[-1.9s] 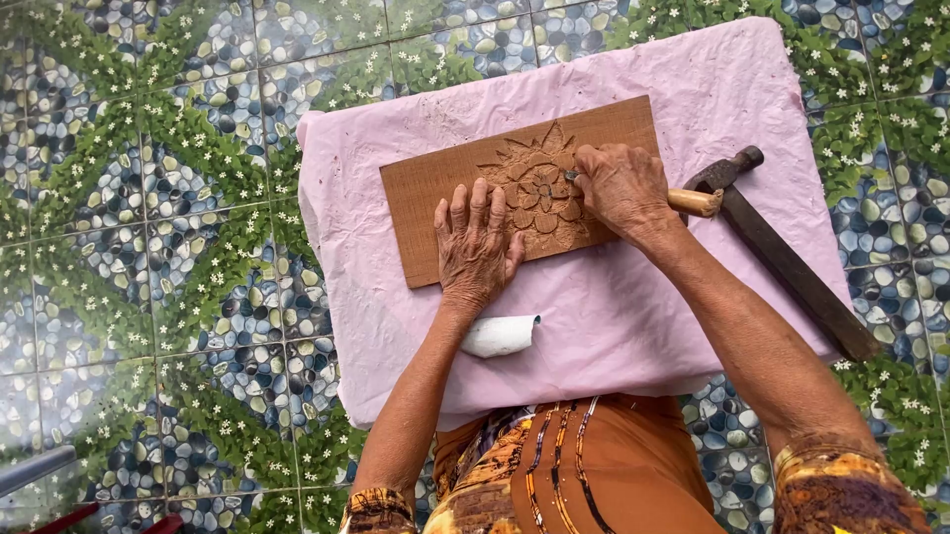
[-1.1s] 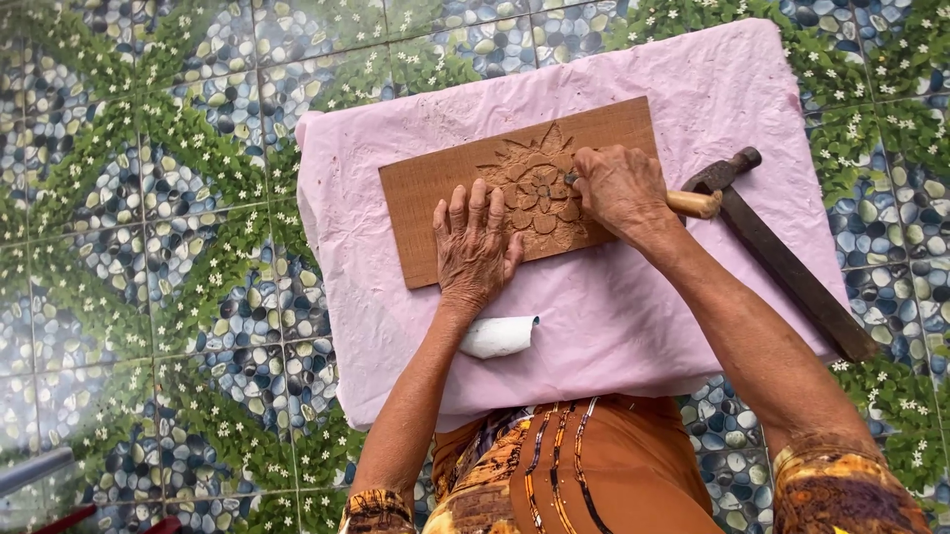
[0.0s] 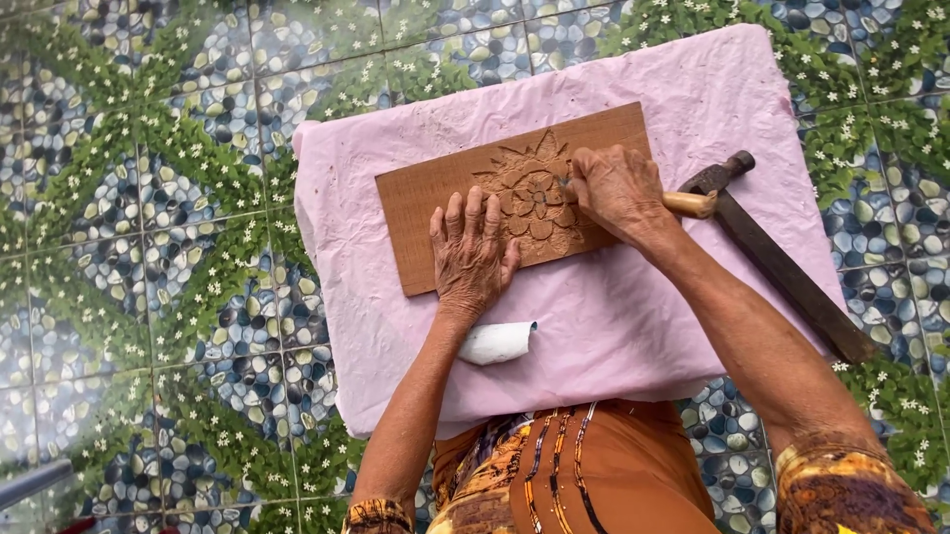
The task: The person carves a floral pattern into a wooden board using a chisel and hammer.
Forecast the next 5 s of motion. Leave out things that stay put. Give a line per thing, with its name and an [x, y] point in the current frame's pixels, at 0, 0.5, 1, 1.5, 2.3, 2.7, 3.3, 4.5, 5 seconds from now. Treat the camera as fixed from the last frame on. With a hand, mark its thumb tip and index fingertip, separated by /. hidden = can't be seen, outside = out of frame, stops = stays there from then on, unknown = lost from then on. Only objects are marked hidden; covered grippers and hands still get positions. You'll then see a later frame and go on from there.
wooden-handled chisel: [640, 196] [638, 202] [636, 210] [632, 210] [638, 205] [635, 204] [636, 202] [626, 214] [627, 208]

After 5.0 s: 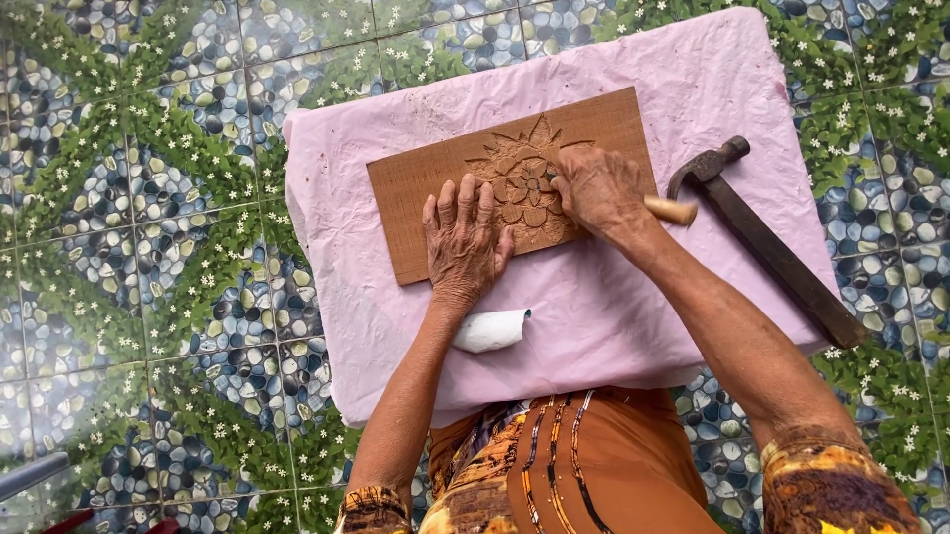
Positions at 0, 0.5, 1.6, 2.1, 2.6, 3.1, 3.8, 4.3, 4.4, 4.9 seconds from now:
wooden-handled chisel: [620, 196] [625, 190] [621, 196] [622, 196] [621, 194] [623, 194] [627, 191] [637, 177] [634, 183] [629, 186]
right hand: [558, 176]/[568, 183] [563, 165]/[576, 173] [557, 173]/[570, 180] [559, 179]/[568, 184] [557, 170]/[572, 173] [557, 175]/[572, 180] [560, 177]/[574, 180] [587, 162]/[585, 160] [579, 164]/[576, 162] [573, 172]/[572, 163]

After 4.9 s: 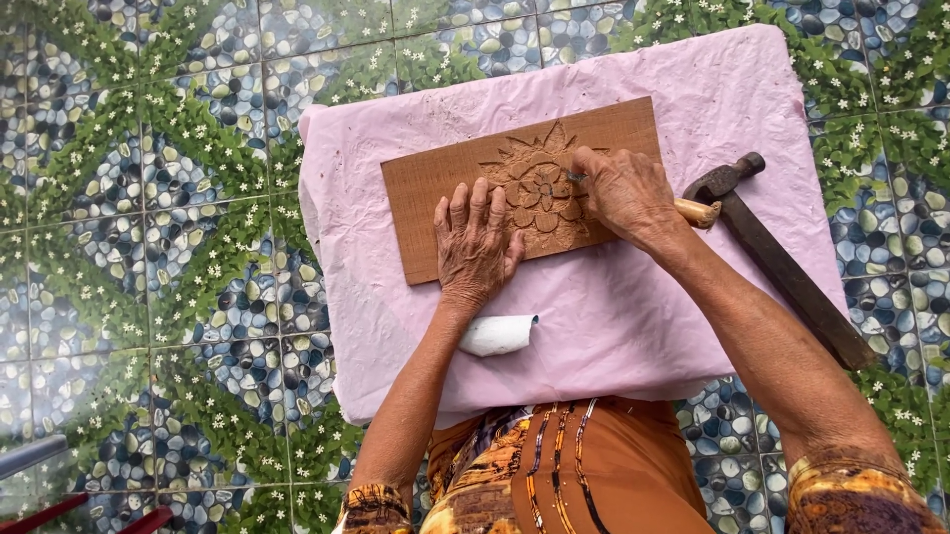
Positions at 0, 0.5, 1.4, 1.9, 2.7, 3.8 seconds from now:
wooden-handled chisel: [643, 197] [643, 197] [644, 192] [650, 195] [642, 191] [647, 258]
right hand: [587, 181]/[586, 172] [585, 184]/[581, 182] [585, 178]/[578, 174] [589, 184]/[584, 187] [580, 178]/[579, 179] [653, 204]/[640, 189]

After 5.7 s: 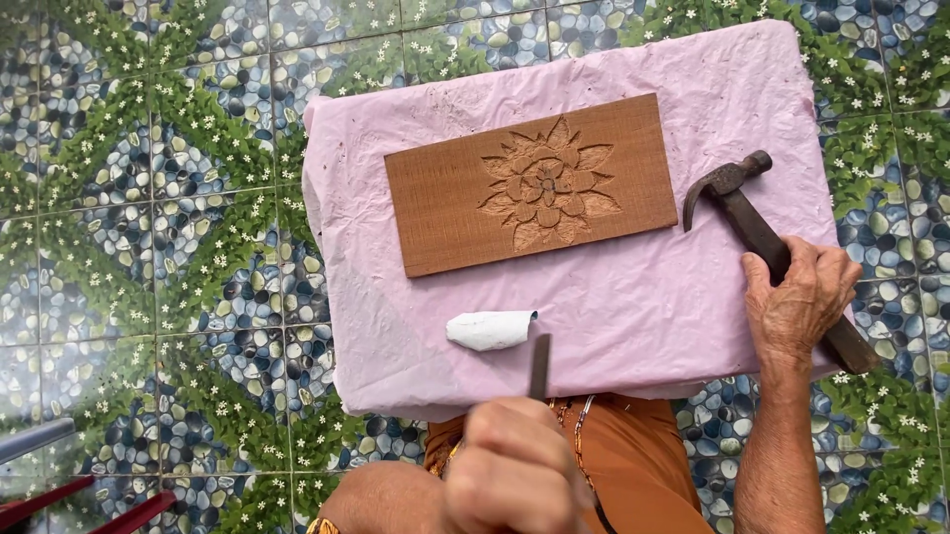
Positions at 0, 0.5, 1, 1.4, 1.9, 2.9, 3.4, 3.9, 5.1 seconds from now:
wooden-handled chisel: [530, 423] [370, 358] [355, 290] [368, 288] [376, 283] [450, 399] [469, 420] [481, 433] [637, 234]
dark claw hammer: [779, 260] [761, 257] [726, 230] [692, 220] [696, 234] [678, 283] [675, 290] [673, 295] [666, 307]
left hand: [502, 450]/[519, 491] [402, 369]/[397, 304] [403, 267]/[373, 230] [415, 273]/[398, 247] [418, 263]/[399, 259] [538, 533]/[548, 422] unknown
right hand: [751, 256]/[785, 240] [740, 256]/[770, 253] [703, 238]/[705, 220] [660, 220]/[680, 211] [661, 234]/[681, 232] [651, 272]/[651, 278] [656, 275]/[650, 280] [652, 277]/[647, 284] [658, 284]/[648, 287]

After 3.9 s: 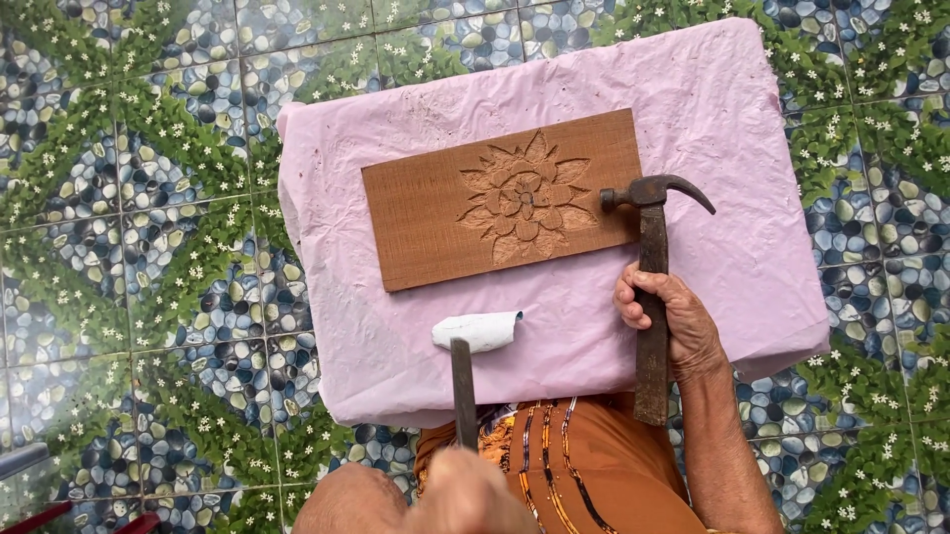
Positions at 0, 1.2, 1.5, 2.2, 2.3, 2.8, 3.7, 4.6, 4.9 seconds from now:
wooden-handled chisel: [468, 442] [616, 233] [645, 232] [680, 227] [680, 235] [666, 253] [657, 274] stops
dark claw hammer: [653, 292] [647, 304] [662, 305] [679, 315] [674, 317] [668, 322] [664, 319] [781, 337] [768, 353]
left hand: outside/[484, 504] [676, 250]/[668, 237] [726, 254]/[701, 245] [752, 257]/[739, 234] [750, 267]/[739, 243] [730, 279]/[723, 257] [719, 312]/[697, 298] [685, 317]/[694, 295] [703, 312]/[695, 296]
right hand: [632, 275]/[628, 281] [638, 281]/[629, 285] [659, 288]/[648, 276] [671, 297]/[659, 283] [671, 302]/[659, 288] [664, 301]/[654, 281] [670, 304]/[664, 297] [754, 329]/[750, 314] [745, 346]/[738, 329]

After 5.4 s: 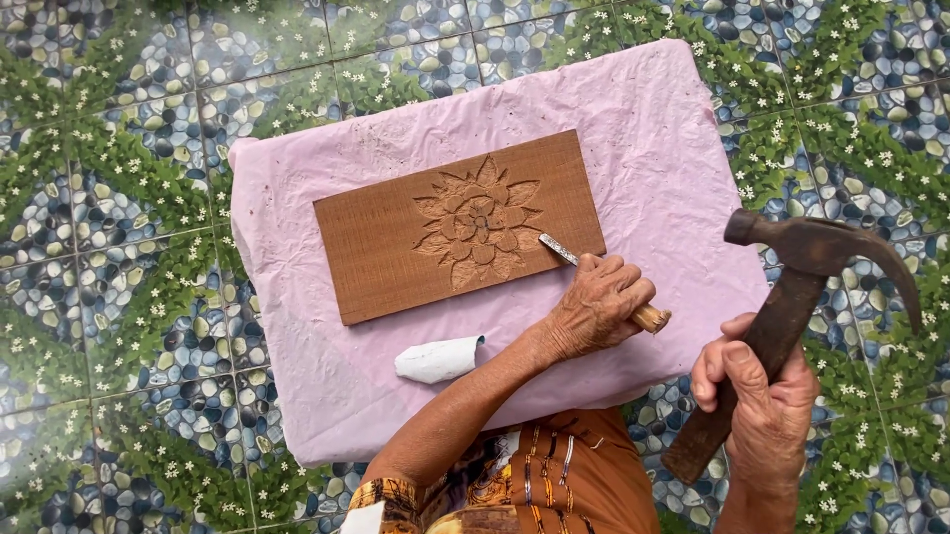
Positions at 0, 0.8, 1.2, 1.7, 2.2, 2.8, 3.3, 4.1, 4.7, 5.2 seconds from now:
wooden-handled chisel: [601, 280] [600, 275] [604, 271] [606, 270] [603, 267] [603, 266] [597, 265] [602, 266] [596, 267] [588, 264]
dark claw hammer: [764, 341] [729, 384] [731, 392] [737, 389] [711, 393] [709, 389] [712, 387] [726, 385] [703, 392] [702, 384]
left hand: [656, 306]/[636, 299] [663, 302]/[634, 293] [664, 291]/[635, 288] [674, 289]/[640, 284] [648, 282]/[643, 281] [650, 274]/[637, 276] [636, 276]/[635, 275] [653, 282]/[640, 280] [643, 283]/[629, 281] [642, 283]/[622, 280]
right hand: [729, 345]/[725, 334] [693, 387]/[695, 388] [691, 394]/[694, 399] [693, 387]/[699, 396] [681, 385]/[686, 396] [680, 375]/[681, 401] [684, 373]/[685, 382] [694, 379]/[696, 389] [678, 381]/[678, 392] [672, 378]/[673, 386]

